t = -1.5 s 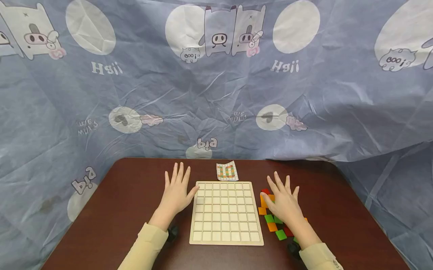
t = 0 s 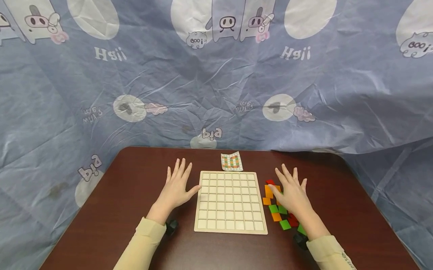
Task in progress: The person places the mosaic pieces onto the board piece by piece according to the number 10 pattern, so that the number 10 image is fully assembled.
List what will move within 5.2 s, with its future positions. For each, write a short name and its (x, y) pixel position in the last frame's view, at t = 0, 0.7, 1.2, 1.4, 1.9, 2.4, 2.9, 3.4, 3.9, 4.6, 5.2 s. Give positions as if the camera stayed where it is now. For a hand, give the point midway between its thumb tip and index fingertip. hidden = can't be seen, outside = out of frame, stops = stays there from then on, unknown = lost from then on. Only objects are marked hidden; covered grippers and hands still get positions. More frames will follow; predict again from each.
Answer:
orange square tile: (277, 188) (277, 188) (277, 188) (277, 188) (277, 188) (277, 188) (276, 187) (278, 187) (280, 184) (250, 177) (211, 180)
left hand: (200, 175) (198, 179) (199, 183) (202, 188) unknown
right hand: (278, 178) (281, 182) (281, 184) (281, 185) (280, 187) (280, 187) (280, 187) (282, 188) (283, 186) (255, 174) (218, 178)

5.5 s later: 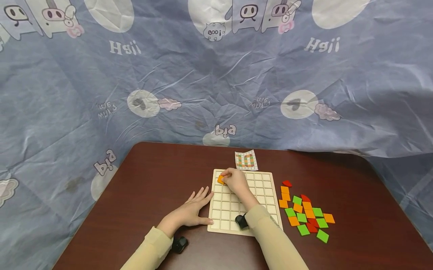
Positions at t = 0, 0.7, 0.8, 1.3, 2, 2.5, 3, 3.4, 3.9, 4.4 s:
orange square tile: (329, 218) (329, 218) (329, 218) (329, 218) (329, 218) (329, 218) (334, 220) (327, 210) (291, 188) (249, 181)
right hand: (226, 178) (223, 179) (224, 179) (252, 180) (326, 202) (333, 215) (333, 219) (331, 210) (295, 187) (254, 179)

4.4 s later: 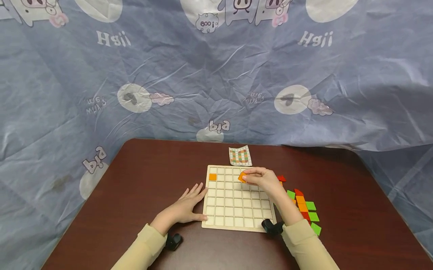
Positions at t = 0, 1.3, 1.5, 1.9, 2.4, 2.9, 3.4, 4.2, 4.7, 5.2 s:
orange square tile: (242, 177) (222, 177) stops
green square tile: (311, 205) (311, 205) (311, 205) (311, 205) (311, 205) (311, 205) (311, 205) (311, 205) (317, 204) (278, 182)
right hand: (248, 175) (226, 176) (227, 176) (227, 177) (238, 172) (296, 181) (314, 197) (314, 204) (316, 203) (279, 182)

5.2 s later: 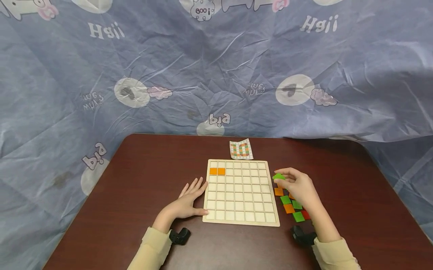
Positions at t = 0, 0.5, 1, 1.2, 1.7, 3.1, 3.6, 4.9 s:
green square tile: (279, 177) (242, 176) (229, 177) (225, 177) (222, 179) stops
right hand: (280, 176) (245, 175) (232, 177) (229, 177) (227, 178) (231, 176) (285, 179) (311, 199)

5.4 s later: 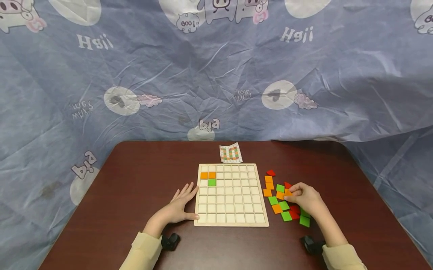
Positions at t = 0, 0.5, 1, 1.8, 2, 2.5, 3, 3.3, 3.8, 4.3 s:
orange square tile: (289, 194) (263, 181) (240, 180) (214, 185) (212, 186) (212, 190) stops
right hand: (292, 196) (266, 182) (243, 182) (219, 184) (217, 186) (217, 188) (219, 188) (230, 181) (266, 179) (296, 194)

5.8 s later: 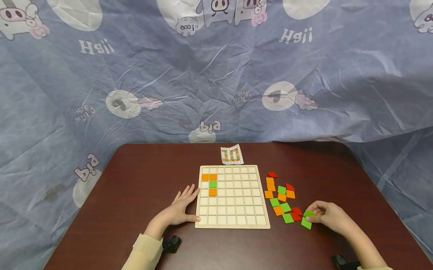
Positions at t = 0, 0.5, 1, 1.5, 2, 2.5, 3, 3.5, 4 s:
green square tile: (309, 214) (296, 193) (260, 182) (231, 187) (216, 194) (212, 200) stops
right hand: (311, 214) (297, 194) (264, 183) (235, 186) (220, 194) (217, 199) (218, 200) (225, 191) (245, 183)

